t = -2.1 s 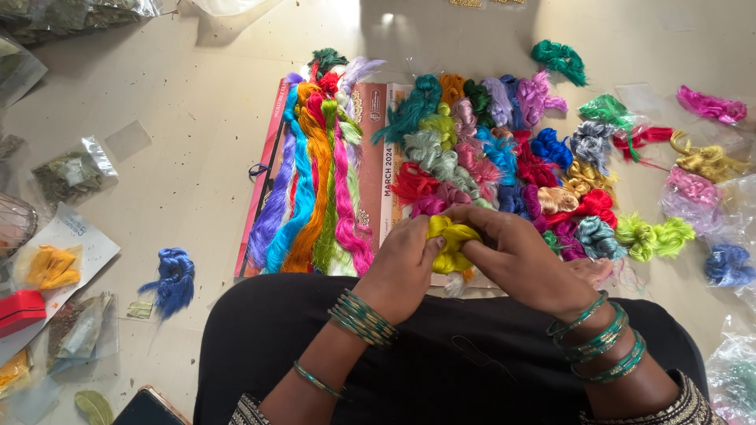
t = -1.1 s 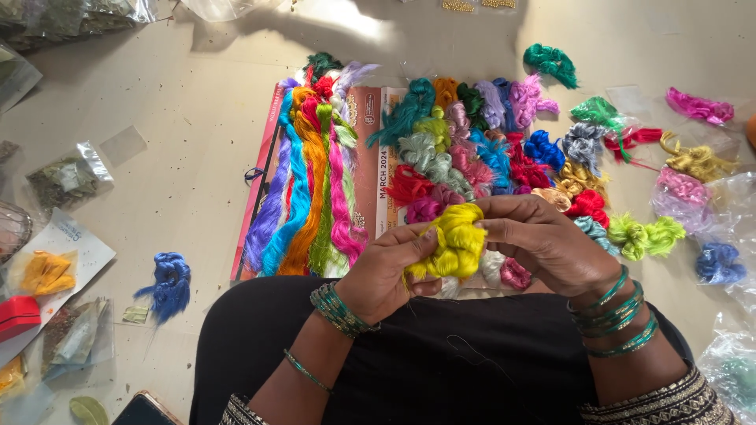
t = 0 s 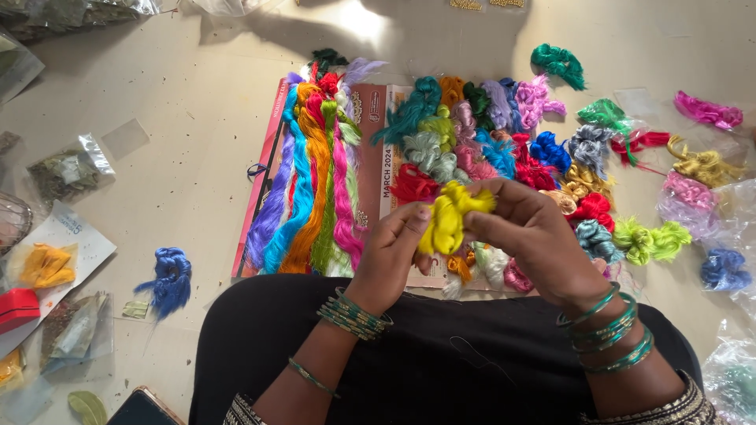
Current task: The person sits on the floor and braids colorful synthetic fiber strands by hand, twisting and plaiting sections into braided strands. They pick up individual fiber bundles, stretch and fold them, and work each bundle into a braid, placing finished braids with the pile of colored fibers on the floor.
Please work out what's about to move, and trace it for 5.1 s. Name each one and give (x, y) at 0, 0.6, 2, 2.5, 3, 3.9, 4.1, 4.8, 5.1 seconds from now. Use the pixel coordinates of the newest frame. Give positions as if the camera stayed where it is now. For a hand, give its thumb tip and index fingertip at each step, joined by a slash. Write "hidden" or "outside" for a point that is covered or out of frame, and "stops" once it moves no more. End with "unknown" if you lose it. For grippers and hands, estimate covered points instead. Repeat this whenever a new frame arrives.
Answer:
yellow fiber bundle: (450, 217) (447, 224) (440, 227) (439, 239) (664, 198) (638, 213) stops
olive green fiber bundle: (328, 203) (328, 203) (328, 203) (328, 203) (328, 203) (328, 203) (328, 203) (328, 203) (333, 188)
left hand: (426, 213)/(443, 217) (428, 212)/(444, 217) (414, 204)/(416, 217) (415, 209)/(420, 224) (420, 237)/(412, 243) (428, 247)/(417, 251) (427, 247)/(416, 253) (420, 257)/(412, 264) (422, 260)/(414, 266)
right hand: (474, 218)/(463, 196) (465, 231)/(459, 202) (468, 223)/(456, 207) (451, 241)/(441, 221) (684, 195)/(682, 197) (371, 160)/(365, 159) (354, 142)/(347, 130) (389, 150)/(383, 136) (360, 125)/(354, 110)

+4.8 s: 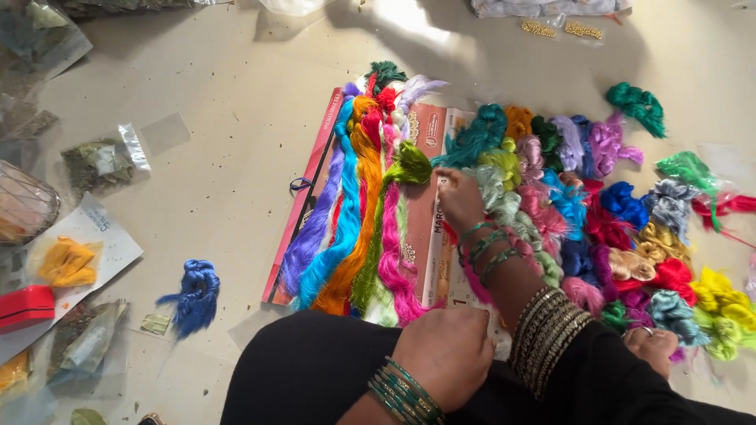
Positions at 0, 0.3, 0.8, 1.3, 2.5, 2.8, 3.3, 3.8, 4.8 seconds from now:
olive green fiber bundle: (377, 236) (384, 227) (386, 224) (440, 248) (499, 283) (496, 289) (511, 279) (508, 289) (498, 303)
left hand: (488, 337)/(475, 339) (489, 340)/(476, 342) (457, 266)/(448, 271) (446, 253)/(438, 244) (485, 281)/(475, 222) (492, 302)/(493, 235) (477, 277)/(490, 284) (487, 292)/(496, 301) (497, 310)/(490, 262)
right hand: (441, 185)/(436, 168) (416, 156)/(411, 139) (460, 199)/(446, 169) (498, 277)/(484, 265) (529, 271)/(524, 256) (535, 273)/(521, 260) (546, 275)/(527, 286) (516, 298)/(494, 268) (535, 272)/(513, 276)

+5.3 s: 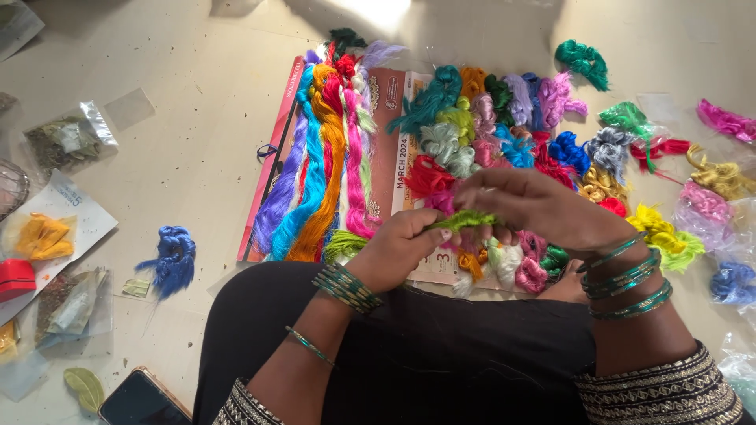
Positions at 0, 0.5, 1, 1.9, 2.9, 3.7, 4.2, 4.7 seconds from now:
olive green fiber bundle: (455, 222) (450, 210) (449, 214) (463, 196) (580, 143) (604, 282) (570, 294) (568, 204)
left hand: (446, 234)/(454, 236) (436, 219)/(441, 234) (435, 219)/(446, 223) (448, 206)/(451, 218) (425, 239)/(417, 234) (423, 223)/(434, 215) (589, 176)/(588, 169) (468, 252)/(467, 241)
right hand: (481, 184)/(455, 198) (465, 219)/(444, 205) (467, 201)/(446, 197) (481, 205)/(465, 186) outside (607, 202)/(626, 172) (615, 204)/(639, 170) (752, 213)/outside

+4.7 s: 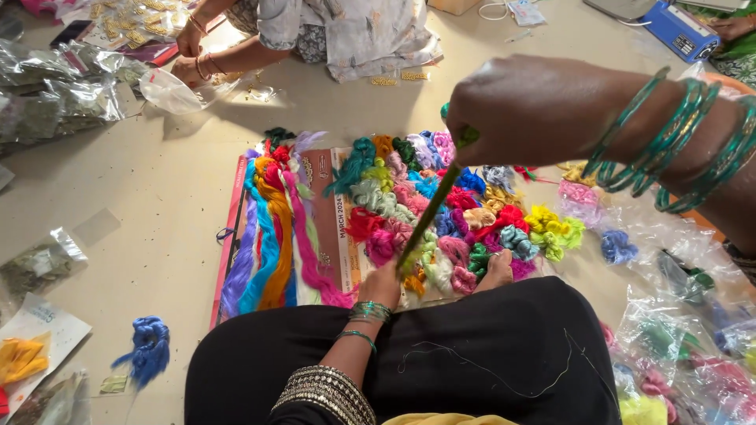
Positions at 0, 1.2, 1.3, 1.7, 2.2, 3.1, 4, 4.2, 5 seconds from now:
olive green fiber bundle: (435, 203) (435, 213) (441, 218) (479, 216) (494, 229) (566, 263) (651, 277) (699, 285) (572, 167)
left hand: (398, 270)/(398, 263) (414, 240)/(407, 237) (411, 262)/(403, 256) (413, 293)/(410, 290) (524, 243)/(512, 158) (456, 308)/(454, 307) (541, 251)/(548, 209) (707, 333)/(727, 283) (605, 140)/(592, 142)
right hand: (456, 161)/(480, 152) (464, 187)/(483, 169) (470, 195)/(486, 174) (524, 184)/(546, 173) (519, 198)/(542, 180) (637, 257)/(646, 243) unknown

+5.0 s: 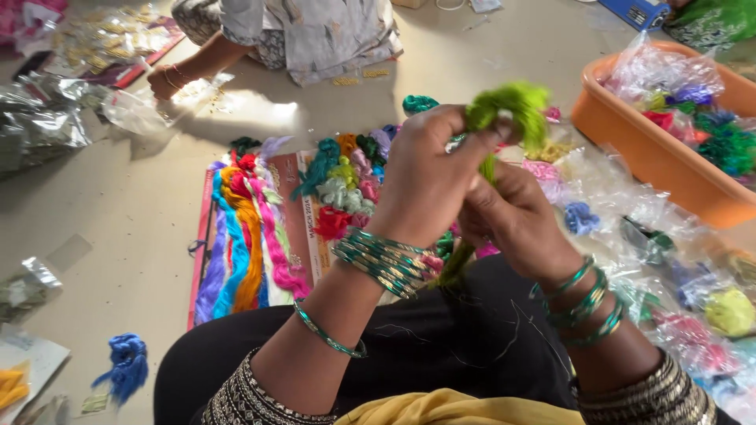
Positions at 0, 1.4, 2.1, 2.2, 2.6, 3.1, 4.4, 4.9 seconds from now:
olive green fiber bundle: (489, 159) (425, 151) (339, 151) (324, 160) (306, 195) (341, 192) (330, 247) (320, 266)
left hand: (507, 133)/(502, 135) (401, 116)/(418, 115) (278, 74)/(288, 75) (266, 74)/(276, 78) (325, 112)/(318, 126) (297, 95)/(311, 97) (333, 167)/(342, 177) (342, 185)/(337, 198)
right hand: (482, 182)/(473, 209) (437, 171)/(428, 204) (419, 243)/(424, 253) (421, 251)/(427, 259) (339, 204)/(332, 158) (343, 212)/(344, 203) (311, 167)/(291, 134) (417, 164)/(391, 149)

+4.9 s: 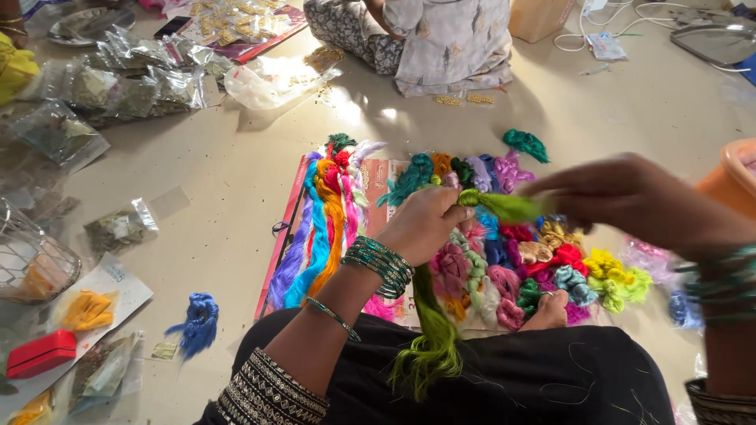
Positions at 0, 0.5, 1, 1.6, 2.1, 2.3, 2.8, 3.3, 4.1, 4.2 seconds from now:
olive green fiber bundle: (425, 283) (441, 303) (440, 304) (455, 223) (490, 234) (495, 257) (499, 239) (475, 240) (478, 245) (481, 244)
left hand: (471, 208)/(458, 219) (476, 221)/(476, 213) (478, 221)/(476, 215) (451, 235)/(453, 239) (447, 290)/(443, 289) (442, 317)/(437, 289) (515, 257)/(518, 256) (465, 250)/(474, 273) (473, 250)/(483, 269) (474, 253)/(485, 272)
right hand: (564, 208)/(535, 184) (482, 223)/(471, 183) (493, 230)/(484, 204) (508, 151)/(515, 141) (522, 200)/(529, 200) (522, 226)/(509, 219) (510, 249)/(495, 233) (492, 231)/(482, 222) (501, 239)/(504, 235) (495, 239)/(506, 235)

